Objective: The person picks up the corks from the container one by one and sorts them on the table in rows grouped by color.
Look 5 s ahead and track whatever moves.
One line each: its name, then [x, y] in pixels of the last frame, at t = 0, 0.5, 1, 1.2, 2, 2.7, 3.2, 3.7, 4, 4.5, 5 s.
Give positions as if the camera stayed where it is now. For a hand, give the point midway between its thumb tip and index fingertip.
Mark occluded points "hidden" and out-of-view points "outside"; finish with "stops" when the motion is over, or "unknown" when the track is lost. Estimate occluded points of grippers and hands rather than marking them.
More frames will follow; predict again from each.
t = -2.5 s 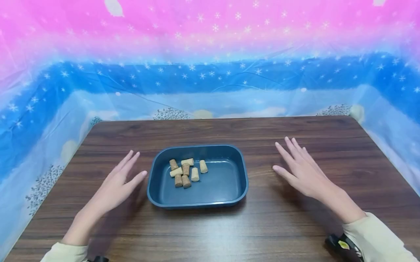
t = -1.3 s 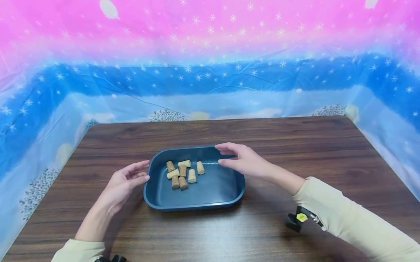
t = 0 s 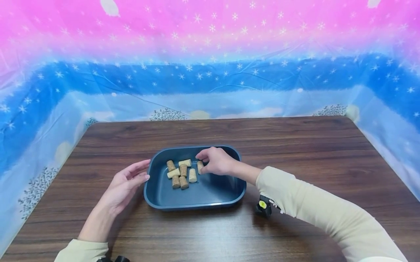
light tan cork: [200, 167] [201, 170] [200, 172] [201, 171] [199, 162] [204, 158] [214, 153] [228, 145] [236, 143] [245, 145] [250, 152]
right hand: [195, 163] [195, 167] [195, 169] [195, 169] [194, 159] [199, 156] [209, 151] [222, 143] [230, 142] [239, 144] [244, 150]

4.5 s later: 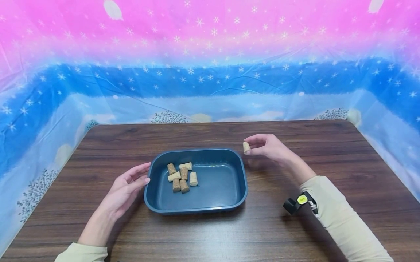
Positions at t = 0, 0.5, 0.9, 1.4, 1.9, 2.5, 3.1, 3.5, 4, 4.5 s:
light tan cork: [247, 148] [252, 155] stops
right hand: [240, 147] [245, 153] [247, 155] [247, 155] [248, 154] [248, 152] [246, 141] [231, 147] [211, 157] [197, 164]

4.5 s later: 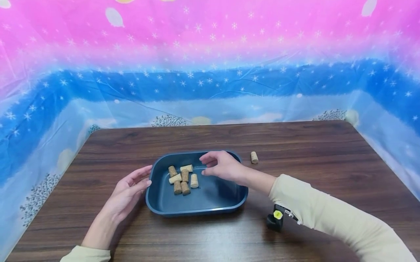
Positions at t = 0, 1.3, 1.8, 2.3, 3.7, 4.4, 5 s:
light tan cork: [194, 181] [194, 181] [194, 181] [195, 176] [210, 154] [234, 149] [249, 148]
right hand: [198, 165] [190, 179] [191, 178] [192, 174] [207, 153] [229, 146] [244, 146]

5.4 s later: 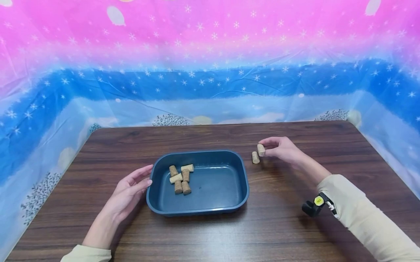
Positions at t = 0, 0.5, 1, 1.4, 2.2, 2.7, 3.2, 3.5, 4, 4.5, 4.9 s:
light tan cork: [261, 150] [267, 155] stops
right hand: [254, 148] [260, 153] [261, 154] [260, 155] [260, 154] [258, 140] [234, 142] [221, 143] [199, 156] [189, 165] [187, 168]

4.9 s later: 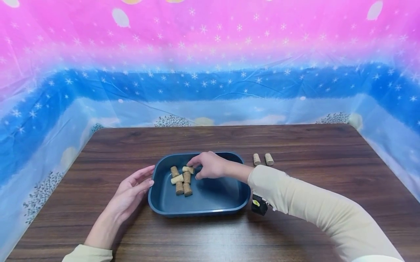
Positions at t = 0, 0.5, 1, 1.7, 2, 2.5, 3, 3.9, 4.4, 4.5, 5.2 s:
light tan cork: [188, 170] [192, 171] [194, 176] [197, 177] [198, 175] [202, 169] [213, 159] [244, 149] [264, 148] [267, 148] [281, 154]
right hand: [189, 169] [189, 171] [189, 172] [193, 174] [193, 173] [197, 166] [208, 158] [237, 146] [257, 144] [260, 144] [273, 150]

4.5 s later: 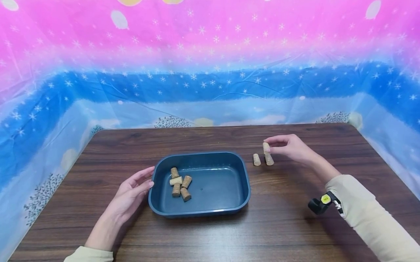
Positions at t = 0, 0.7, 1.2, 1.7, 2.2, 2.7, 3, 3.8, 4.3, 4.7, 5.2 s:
light tan cork: [266, 148] [281, 154] [282, 158] stops
right hand: [260, 145] [273, 150] [274, 155] [274, 155] [275, 155] [275, 154] [276, 146] [237, 148] [212, 154] [190, 164] [178, 175]

